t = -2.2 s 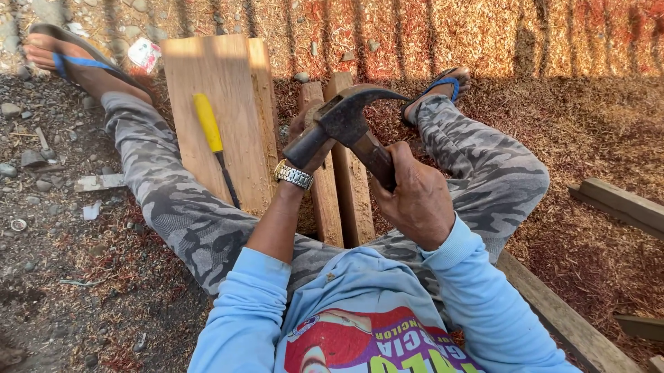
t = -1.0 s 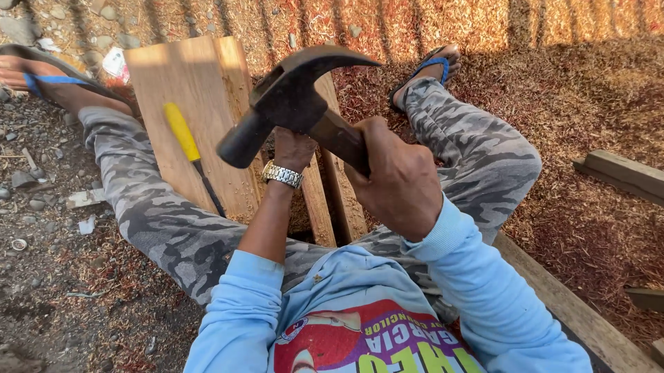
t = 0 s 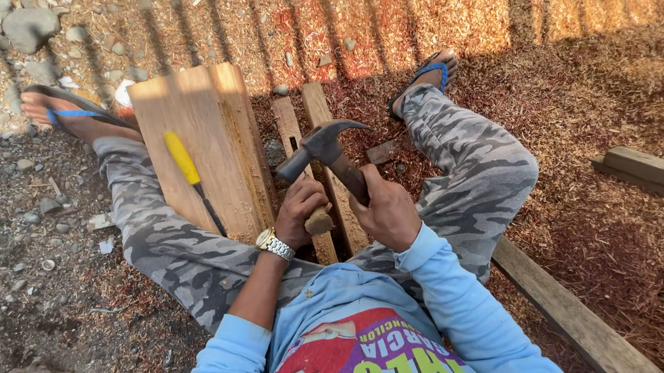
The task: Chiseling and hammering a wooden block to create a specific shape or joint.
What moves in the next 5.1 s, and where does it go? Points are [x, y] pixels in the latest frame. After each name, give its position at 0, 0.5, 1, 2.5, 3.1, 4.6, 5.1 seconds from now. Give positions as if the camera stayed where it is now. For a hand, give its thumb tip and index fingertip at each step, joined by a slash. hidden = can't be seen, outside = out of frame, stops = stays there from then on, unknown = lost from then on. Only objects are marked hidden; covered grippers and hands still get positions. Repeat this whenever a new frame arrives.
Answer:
claw hammer with dark wooden handle: [332, 153] [371, 163] [392, 154] [297, 146] [316, 138] [304, 147] [339, 147]
chisel with round wooden handle: [316, 216] [291, 104] [303, 126] hidden [273, 124] hidden [296, 132]
left hand: [328, 208]/[325, 195] [315, 122]/[292, 88] [332, 135]/[315, 124] [303, 145]/[298, 134] [291, 137]/[290, 123] [305, 159]/[300, 144] [321, 146]/[314, 127]
right hand: [350, 192]/[362, 178] [365, 204]/[381, 191] [375, 196]/[391, 190] [340, 176]/[346, 157] [340, 167]/[351, 133] [342, 183]/[349, 166] [354, 185]/[365, 167]

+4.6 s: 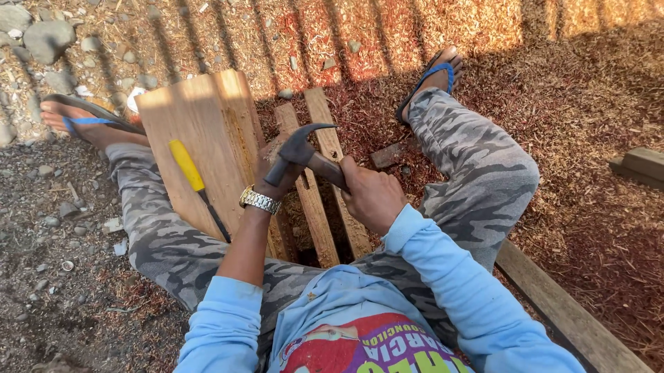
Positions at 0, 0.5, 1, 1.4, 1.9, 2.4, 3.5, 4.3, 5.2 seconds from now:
claw hammer with dark wooden handle: [307, 156] [339, 159] [365, 155] [341, 154] [306, 163] [293, 157] [338, 150] [294, 167] [320, 168]
left hand: [311, 166]/[307, 152] [325, 155]/[318, 136] [328, 156]/[321, 138] [323, 159]/[321, 141] [318, 164]/[313, 152] [308, 167]/[301, 154] [326, 184]/[317, 174] [312, 181]/[311, 164] [324, 194]/[318, 180]
right hand: [345, 192]/[352, 176] [355, 196]/[365, 179] [370, 192]/[383, 175] [362, 192]/[368, 172] [348, 199]/[354, 181] [336, 190]/[342, 166] [356, 195]/[364, 173] [339, 208]/[343, 183] [342, 204]/[350, 186]

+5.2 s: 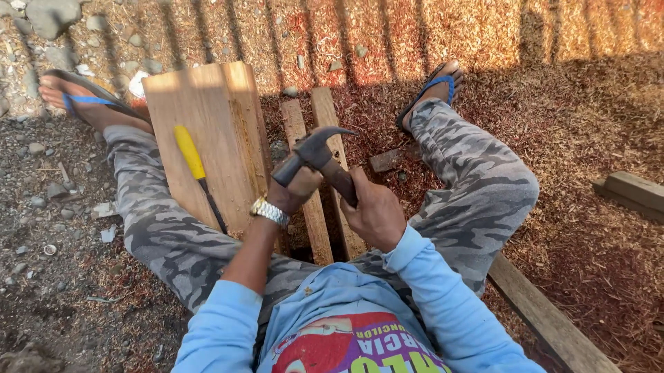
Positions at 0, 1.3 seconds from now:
claw hammer with dark wooden handle: [324, 162] [369, 167]
left hand: [323, 189]/[318, 175] [332, 173]/[327, 162]
right hand: [343, 198]/[353, 181] [368, 206]/[382, 191]

